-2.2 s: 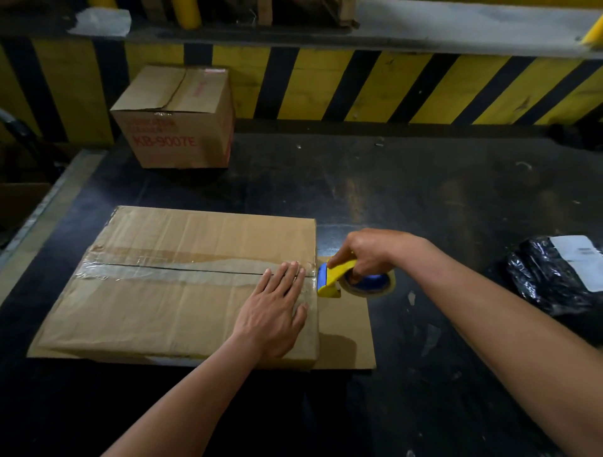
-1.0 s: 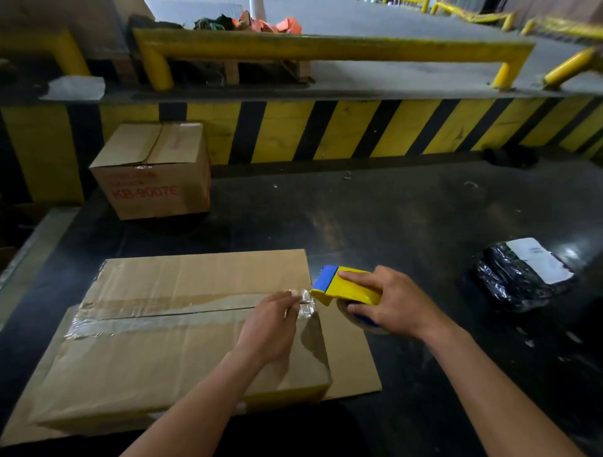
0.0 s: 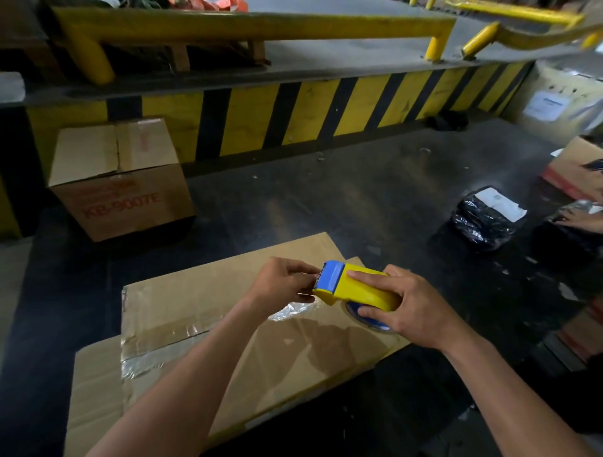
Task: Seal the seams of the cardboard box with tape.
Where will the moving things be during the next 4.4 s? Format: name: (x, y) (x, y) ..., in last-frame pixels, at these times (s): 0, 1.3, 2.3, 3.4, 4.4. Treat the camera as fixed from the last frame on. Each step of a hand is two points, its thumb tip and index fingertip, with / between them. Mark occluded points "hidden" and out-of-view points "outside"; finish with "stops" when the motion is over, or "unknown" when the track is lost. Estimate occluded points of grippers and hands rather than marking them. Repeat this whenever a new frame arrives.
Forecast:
yellow and blue tape dispenser: (356, 292) (348, 260) (341, 254) (347, 255) (343, 254)
left hand: (313, 278)/(318, 276) (311, 243)/(312, 244) (312, 228)/(313, 230) (316, 230)/(316, 232) (316, 237)/(316, 236)
right hand: (359, 310)/(350, 265) (343, 277)/(344, 236) (336, 263)/(338, 232) (342, 263)/(343, 236) (341, 260)/(339, 235)

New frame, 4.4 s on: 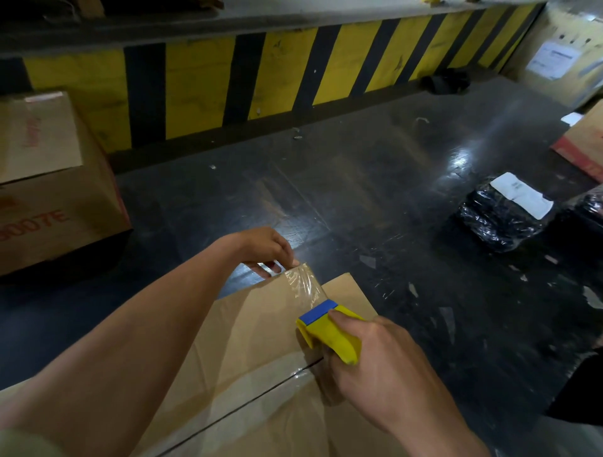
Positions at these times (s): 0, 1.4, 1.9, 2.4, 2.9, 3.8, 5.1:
yellow and blue tape dispenser: (330, 333) (356, 380) (371, 407) (383, 395) (377, 410) (375, 412) outside
left hand: (291, 268)/(292, 266) (296, 271)/(297, 259) (313, 314)/(316, 278) (306, 310)/(308, 274) (307, 313)/(311, 279) (335, 341)/(338, 305) (358, 376)/(354, 336)
right hand: (327, 346)/(322, 296) (346, 398)/(352, 331) (371, 424)/(368, 372) (379, 421)/(375, 358) (371, 431)/(372, 364) (374, 427)/(375, 372) outside

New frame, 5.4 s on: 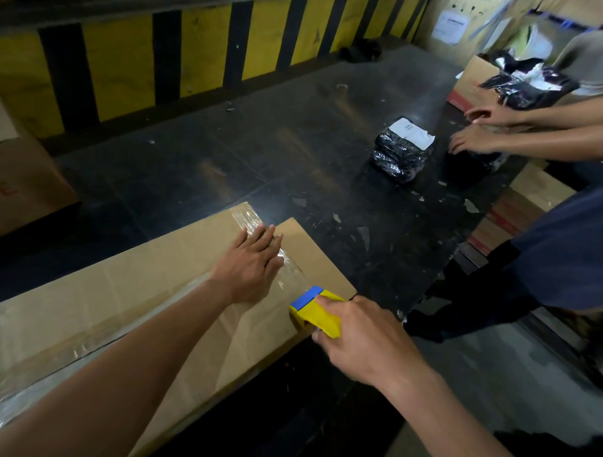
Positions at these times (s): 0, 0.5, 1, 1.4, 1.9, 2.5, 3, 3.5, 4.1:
yellow and blue tape dispenser: (317, 313) (324, 310) (335, 328) (343, 346) (350, 350) (347, 350) (359, 338) (274, 301) (58, 352)
left hand: (280, 256)/(280, 233) (292, 279)/(294, 252) (289, 283)/(295, 255) (293, 286)/(299, 256) (302, 295)/(303, 268) (302, 294)/(302, 266) (309, 274)/(295, 240) (201, 285)/(193, 267) (6, 341)/outside
right hand: (313, 326)/(315, 290) (323, 323)/(325, 291) (333, 343)/(331, 304) (338, 358)/(343, 313) (343, 368)/(350, 315) (335, 344)/(337, 312) (344, 332)/(340, 303) (262, 306)/(251, 266) (40, 364)/(56, 312)

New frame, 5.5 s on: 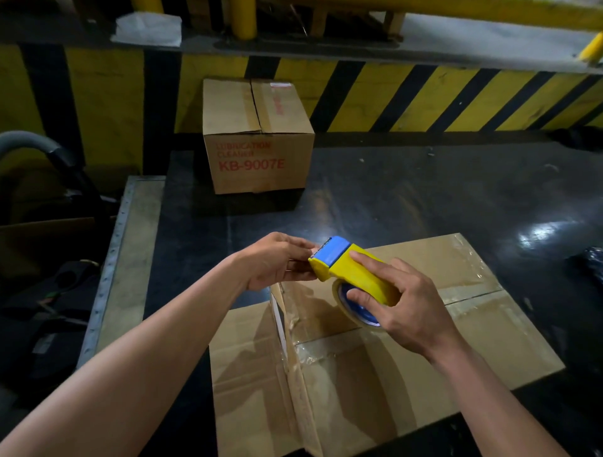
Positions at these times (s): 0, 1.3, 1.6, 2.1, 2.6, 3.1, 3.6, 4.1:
yellow and blue tape dispenser: (353, 278) (317, 313) (314, 315) (311, 315) (309, 319) (322, 340) (327, 370) (340, 399)
left hand: (315, 253)/(324, 256) (284, 253)/(287, 256) (284, 255)/(287, 258) (284, 262)/(289, 263) (303, 268)/(302, 257) (300, 272)/(301, 257) (312, 293)/(317, 266) (308, 300)/(316, 271)
right hand: (349, 291)/(354, 248) (305, 323)/(321, 279) (302, 324)/(318, 280) (298, 320)/(314, 284) (297, 324)/(312, 289) (312, 354)/(325, 306) (315, 376)/(333, 329) (327, 411)/(346, 349)

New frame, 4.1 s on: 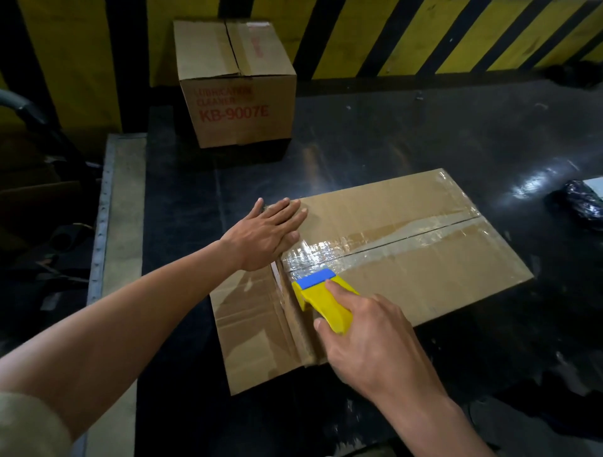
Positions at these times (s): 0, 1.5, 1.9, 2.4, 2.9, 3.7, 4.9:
yellow and blue tape dispenser: (325, 300) (353, 364) (364, 394) (362, 382) (381, 414) (394, 450) (402, 434)
left hand: (296, 232)/(304, 207) (341, 272)/(330, 235) (342, 272)/(333, 235) (348, 283)/(330, 240) (347, 278)/(332, 239) (358, 294)/(343, 252) (348, 288)/(337, 248)
right hand: (314, 308)/(330, 261) (337, 362)/(348, 315) (344, 399)/(356, 338) (343, 387)/(349, 333) (360, 423)/(365, 360) (368, 453)/(378, 384) (383, 419)/(385, 366)

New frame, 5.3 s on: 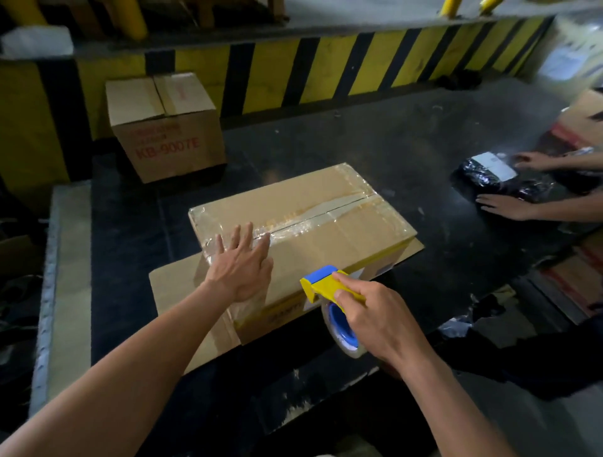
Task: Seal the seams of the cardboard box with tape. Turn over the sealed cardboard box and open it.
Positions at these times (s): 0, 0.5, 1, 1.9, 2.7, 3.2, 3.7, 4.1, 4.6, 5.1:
large cardboard box with yellow stripe: (297, 240) (297, 240) (297, 240) (297, 240) (297, 240) (295, 227) (273, 168) (281, 155) (271, 152) (268, 178)
yellow and blue tape dispenser: (335, 303) (454, 224) (442, 237) (432, 242) (437, 235) stops
left hand: (271, 255)/(268, 229) (394, 222)/(380, 201) (392, 224)/(377, 201) (383, 219)/(369, 197) (265, 224)/(239, 209) (253, 226)/(184, 232) (209, 178)/(151, 172) (122, 117)/(153, 141) (155, 159)/(131, 159) (204, 215)/(130, 173)
right hand: (338, 290)/(335, 270) (451, 236)/(458, 218) (445, 238)/(441, 229) (420, 261)/(440, 232) (347, 204)/(358, 181) (340, 205)/(348, 196) (336, 173)/(354, 145) (370, 91)/(344, 110) (360, 130)/(359, 124) (340, 181)/(354, 139)

